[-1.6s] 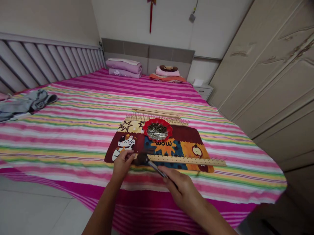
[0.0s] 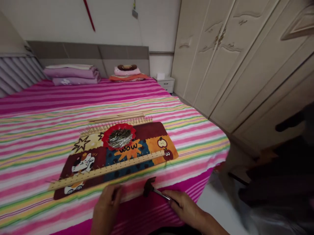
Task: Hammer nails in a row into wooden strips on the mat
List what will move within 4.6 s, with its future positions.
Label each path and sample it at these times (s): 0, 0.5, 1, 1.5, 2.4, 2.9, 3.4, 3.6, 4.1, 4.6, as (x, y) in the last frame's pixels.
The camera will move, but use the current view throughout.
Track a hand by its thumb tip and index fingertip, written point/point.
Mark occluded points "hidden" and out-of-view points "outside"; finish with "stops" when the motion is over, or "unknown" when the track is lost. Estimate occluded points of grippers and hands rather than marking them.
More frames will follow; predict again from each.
claw hammer: (160, 193) (162, 187) (163, 186) (165, 186) (169, 186) (169, 186) (170, 186) (169, 186) (184, 158) (177, 155)
small metal nail: hidden hidden hidden (138, 151) (158, 152) (159, 151) (158, 152) (159, 152) (161, 152) hidden
left hand: (119, 189)/(120, 188) (120, 178)/(120, 177) (115, 145)/(117, 146) (142, 149)/(137, 150) (161, 152)/(158, 152) (160, 152)/(158, 152) (160, 152)/(158, 152) (160, 152)/(159, 153) (162, 153)/(161, 153) (160, 154)/(161, 156)
right hand: (169, 199)/(158, 194) (171, 194)/(161, 186) (172, 192)/(162, 183) (176, 194)/(166, 183) (178, 196)/(169, 184) (178, 195)/(168, 185) (178, 195)/(168, 184) (178, 195)/(168, 184) (193, 168)/(184, 157) (187, 164)/(178, 153)

